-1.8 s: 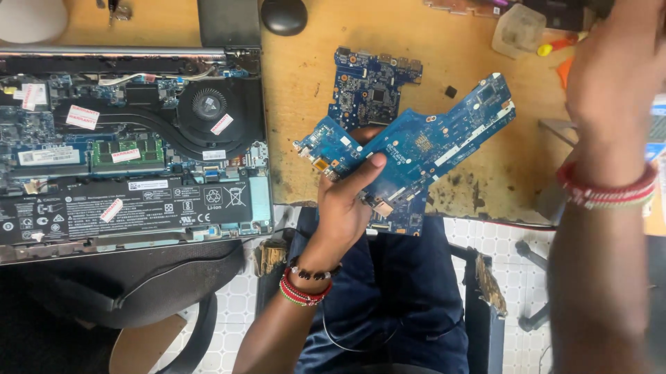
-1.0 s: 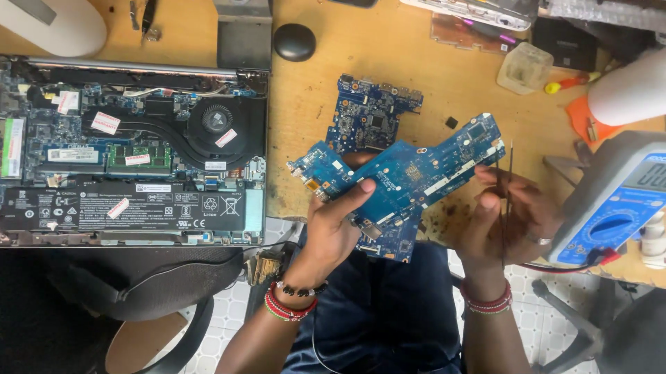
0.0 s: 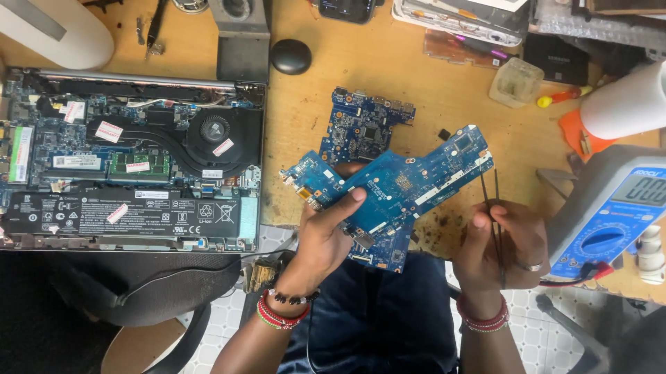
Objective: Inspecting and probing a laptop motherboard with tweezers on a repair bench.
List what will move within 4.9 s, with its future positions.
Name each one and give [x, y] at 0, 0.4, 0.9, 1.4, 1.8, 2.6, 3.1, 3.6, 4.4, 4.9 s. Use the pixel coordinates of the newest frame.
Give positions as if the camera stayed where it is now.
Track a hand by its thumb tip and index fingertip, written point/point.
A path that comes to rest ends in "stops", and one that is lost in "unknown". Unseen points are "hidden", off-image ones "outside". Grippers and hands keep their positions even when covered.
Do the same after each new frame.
black tweezers: [495, 228] [481, 221] [504, 219] [502, 232] [502, 227] [498, 217] [492, 222] [497, 225] [502, 224] [502, 224]
left hand: [361, 197]/[361, 168] [353, 198]/[349, 166] [352, 204]/[350, 170] [361, 201]/[359, 173] [367, 200]/[365, 171] [359, 206]/[359, 178] stops
right hand: [485, 211]/[505, 213] [466, 213]/[487, 208] [491, 215]/[515, 219] [486, 220]/[506, 221] [486, 219]/[502, 221] [492, 221]/[500, 223] [482, 220]/[495, 224] [484, 219]/[495, 223] [491, 224]/[500, 226] [491, 219]/[502, 223]

